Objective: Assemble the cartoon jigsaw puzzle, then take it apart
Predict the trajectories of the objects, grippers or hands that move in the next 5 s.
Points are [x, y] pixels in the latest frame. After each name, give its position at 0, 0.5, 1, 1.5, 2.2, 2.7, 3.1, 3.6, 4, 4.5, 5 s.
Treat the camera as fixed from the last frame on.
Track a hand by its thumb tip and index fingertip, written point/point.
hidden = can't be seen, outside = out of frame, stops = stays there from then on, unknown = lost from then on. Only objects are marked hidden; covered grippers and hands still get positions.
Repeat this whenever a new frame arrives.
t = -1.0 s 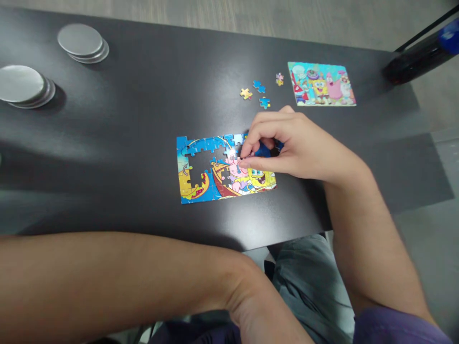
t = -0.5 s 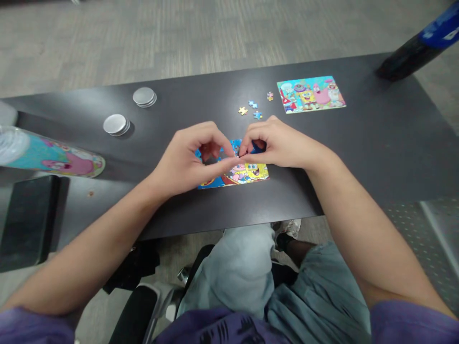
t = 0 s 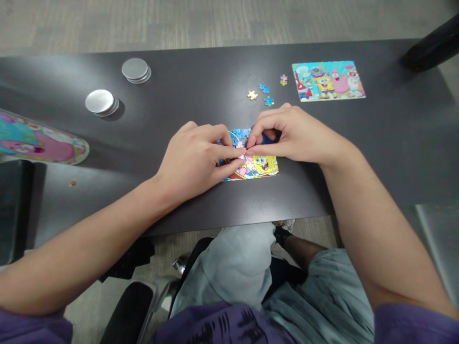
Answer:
pink jigsaw piece: [244, 154] [245, 154] [244, 154] [246, 154] [250, 128] [241, 123] stops
left hand: [244, 160]/[243, 157] [244, 163]/[233, 163] [245, 168]/[231, 165] [245, 166]/[234, 164] [243, 165]/[241, 159] [228, 150]/[227, 132] [240, 164]/[234, 129] [216, 138]/[216, 128] [220, 140]/[220, 135] [219, 139]/[220, 134] [221, 137]/[228, 137]
right hand: [241, 157]/[250, 152] [241, 161]/[252, 153] [241, 159]/[253, 153] [244, 161]/[251, 153] [248, 132]/[246, 131] [239, 145]/[238, 131] [236, 151]/[232, 130] [241, 141]/[236, 126] [243, 140]/[233, 135] [243, 140]/[229, 135] [242, 144]/[228, 135]

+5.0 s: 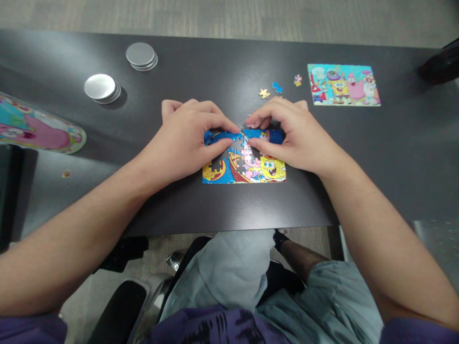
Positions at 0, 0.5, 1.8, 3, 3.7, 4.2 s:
left hand: [229, 136]/[235, 136] [233, 139]/[239, 131] [231, 142]/[221, 132] [208, 141]/[206, 129] [213, 138]/[210, 132] [215, 125]/[209, 128]
right hand: [249, 145]/[236, 135] [251, 140]/[245, 129] [251, 129]/[237, 126] [236, 153]/[216, 137] [228, 166]/[212, 139] [230, 165]/[210, 137]

